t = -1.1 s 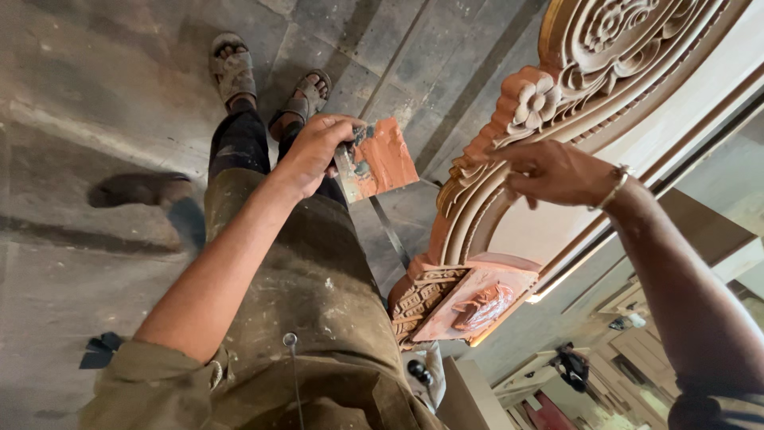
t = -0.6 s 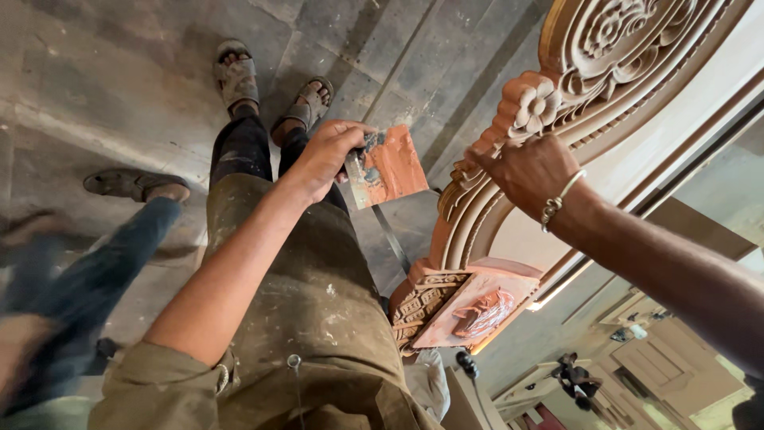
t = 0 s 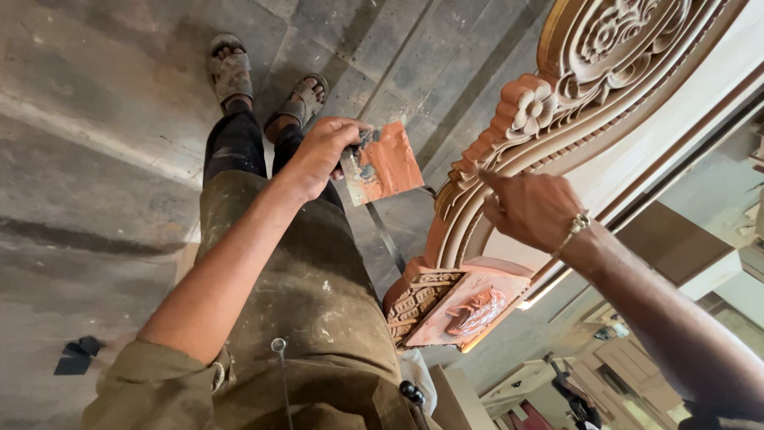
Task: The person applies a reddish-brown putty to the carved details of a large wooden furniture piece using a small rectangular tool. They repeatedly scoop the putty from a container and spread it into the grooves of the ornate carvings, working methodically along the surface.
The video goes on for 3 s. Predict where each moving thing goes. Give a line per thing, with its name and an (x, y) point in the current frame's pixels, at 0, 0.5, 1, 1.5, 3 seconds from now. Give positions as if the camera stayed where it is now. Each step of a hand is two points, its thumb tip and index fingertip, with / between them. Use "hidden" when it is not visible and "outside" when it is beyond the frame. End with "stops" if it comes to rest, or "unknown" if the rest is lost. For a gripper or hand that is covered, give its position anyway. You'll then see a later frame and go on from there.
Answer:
rectangular metal scraper with reddish-brown putty: (382, 164) (378, 163) (388, 167) (395, 169) (410, 127)
left hand: (358, 133)/(375, 131) (354, 133)/(371, 133) (365, 136)/(381, 138) (371, 136)/(387, 138) (378, 96)/(395, 94)
right hand: (499, 198)/(481, 165) (491, 204)/(478, 178) (483, 199)/(472, 165) (477, 192)/(465, 161) (469, 184)/(452, 148)

